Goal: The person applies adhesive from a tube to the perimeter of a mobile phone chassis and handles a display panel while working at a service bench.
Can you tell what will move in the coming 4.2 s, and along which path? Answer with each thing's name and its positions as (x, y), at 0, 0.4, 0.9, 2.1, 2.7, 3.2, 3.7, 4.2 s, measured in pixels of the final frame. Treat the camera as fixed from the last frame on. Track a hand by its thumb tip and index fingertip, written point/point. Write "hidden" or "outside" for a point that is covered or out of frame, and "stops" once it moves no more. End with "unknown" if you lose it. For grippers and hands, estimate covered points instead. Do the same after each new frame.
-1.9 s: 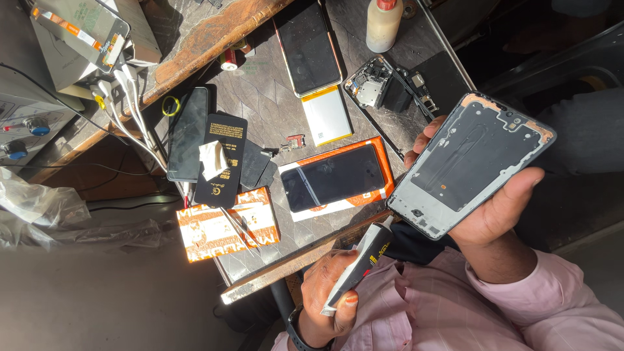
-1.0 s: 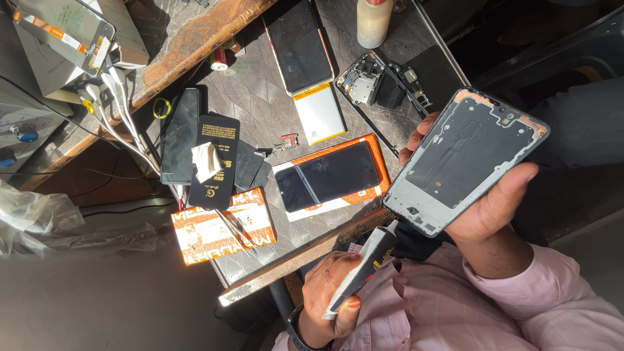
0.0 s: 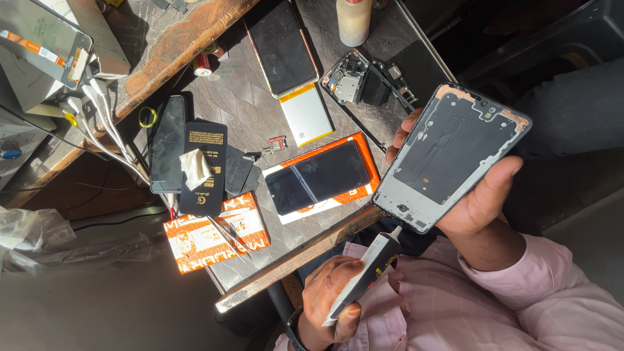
grey phone chassis: (451, 158) (452, 157) (450, 159) (445, 165) (440, 170) (436, 174) (432, 177) (430, 182)
black and white adhesive tube: (363, 276) (366, 278) (369, 282) (376, 286) (377, 287) (379, 287) stops
left hand: (359, 304)/(360, 264) (360, 306)/(361, 266) (366, 313)/(366, 271) (367, 316)/(373, 275) (367, 317)/(371, 275) (367, 320)/(373, 273) stops
right hand: (525, 164)/(436, 108) (527, 165)/(436, 110) (523, 165)/(432, 107) (520, 170)/(430, 118) (510, 177)/(420, 119) (508, 180)/(419, 122) (503, 184)/(411, 125) (505, 185)/(410, 126)

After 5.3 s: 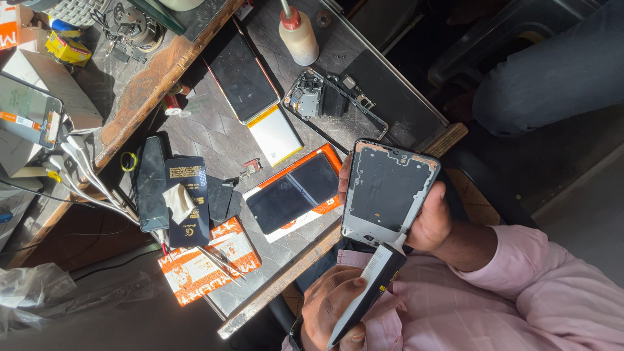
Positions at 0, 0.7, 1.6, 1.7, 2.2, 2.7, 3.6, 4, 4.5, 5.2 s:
grey phone chassis: (388, 193) (384, 200) (383, 206) (383, 206) (383, 208) (380, 212) (378, 213) (377, 212) (374, 214) (373, 217)
black and white adhesive tube: (369, 292) (370, 292) (372, 290) (372, 290) (373, 289) (373, 286) (375, 281) (375, 278) stops
left hand: (359, 327)/(361, 278) (362, 326)/(362, 277) (363, 329)/(363, 278) (366, 326)/(364, 276) (366, 327)/(363, 277) (365, 326)/(365, 276) (368, 321)/(365, 270) (367, 318)/(364, 268) (367, 315)/(362, 266) (372, 301)/(362, 270)
right hand: (449, 185)/(357, 153) (441, 192)/(352, 163) (438, 197)/(348, 170) (438, 196)/(349, 170) (439, 201)/(345, 187) (435, 204)/(343, 194) (433, 207)/(341, 196) (431, 206)/(347, 201) (428, 205)/(343, 188) (426, 210)/(344, 190)

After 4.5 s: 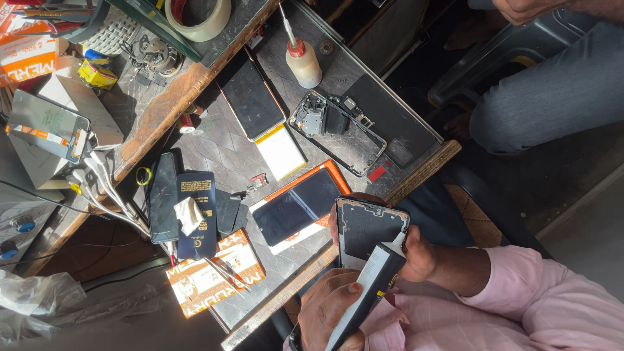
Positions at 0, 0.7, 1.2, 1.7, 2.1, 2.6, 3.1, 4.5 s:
grey phone chassis: (370, 233) (369, 235) (366, 237) (367, 239) (368, 242) (370, 245) (370, 245) (467, 231)
black and white adhesive tube: (368, 294) (366, 294) (363, 293) (358, 293) (354, 292) (347, 293) (341, 290) (318, 202)
left hand: (360, 333)/(357, 284) (366, 319)/(357, 287) (362, 327)/(357, 282) (358, 331)/(356, 281) (355, 330)/(354, 279) (347, 328)/(347, 279) (343, 325)/(342, 277) (304, 220)/(312, 188)
right hand: (421, 226)/(341, 206) (419, 230)/(341, 209) (416, 231)/(340, 216) (419, 232)/(341, 217) (419, 232)/(345, 218) (417, 235)/(340, 218) (418, 231)/(337, 220) (490, 190)/(453, 207)

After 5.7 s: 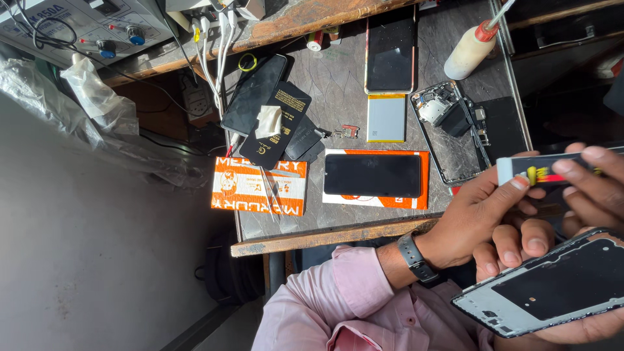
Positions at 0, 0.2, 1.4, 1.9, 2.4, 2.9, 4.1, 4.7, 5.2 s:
grey phone chassis: (548, 283) (552, 283) (563, 265) (514, 230) (482, 225) (468, 224) (457, 210) (452, 240) (457, 223)
black and white adhesive tube: (556, 168) (584, 102) (584, 102) (584, 102) (584, 102) (584, 102) (584, 102) hidden hidden
black display panel: (372, 175) (372, 175) (372, 175) (376, 174) (379, 175) (379, 172) (381, 141) (336, 166) (314, 170)
left hand: (519, 176)/(542, 163) (483, 195)/(486, 169) (458, 130)/(462, 118) (344, 202)/(345, 145) (346, 202)/(356, 148) (341, 198)/(360, 139) (339, 194)/(314, 152) (320, 158)/(322, 139) (286, 155)/(319, 138)
right hand: (614, 234)/(579, 247) (612, 248)/(582, 253) outside/(570, 221) (591, 222)/(513, 189) (553, 207)/(474, 175) (521, 197)/(454, 170) (515, 191)/(446, 158) (502, 241)/(428, 183) (523, 214)/(435, 174)

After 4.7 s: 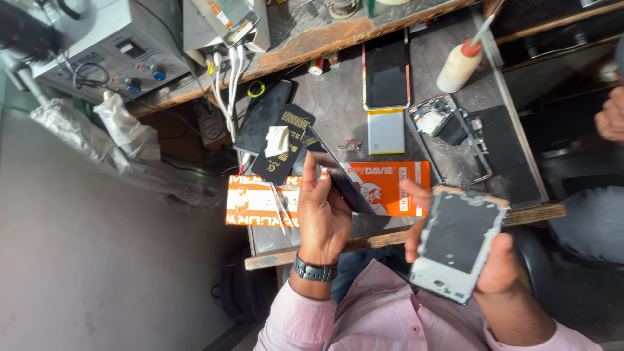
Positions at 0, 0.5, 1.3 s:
grey phone chassis: (458, 244) (462, 226) (461, 213)
black display panel: (341, 178) (318, 184) (322, 191)
left hand: (325, 172)/(326, 154) (293, 171)/(323, 153) (301, 186)/(332, 161)
right hand: (507, 241)/(431, 189) (525, 214)/(438, 180) (518, 196)/(440, 172)

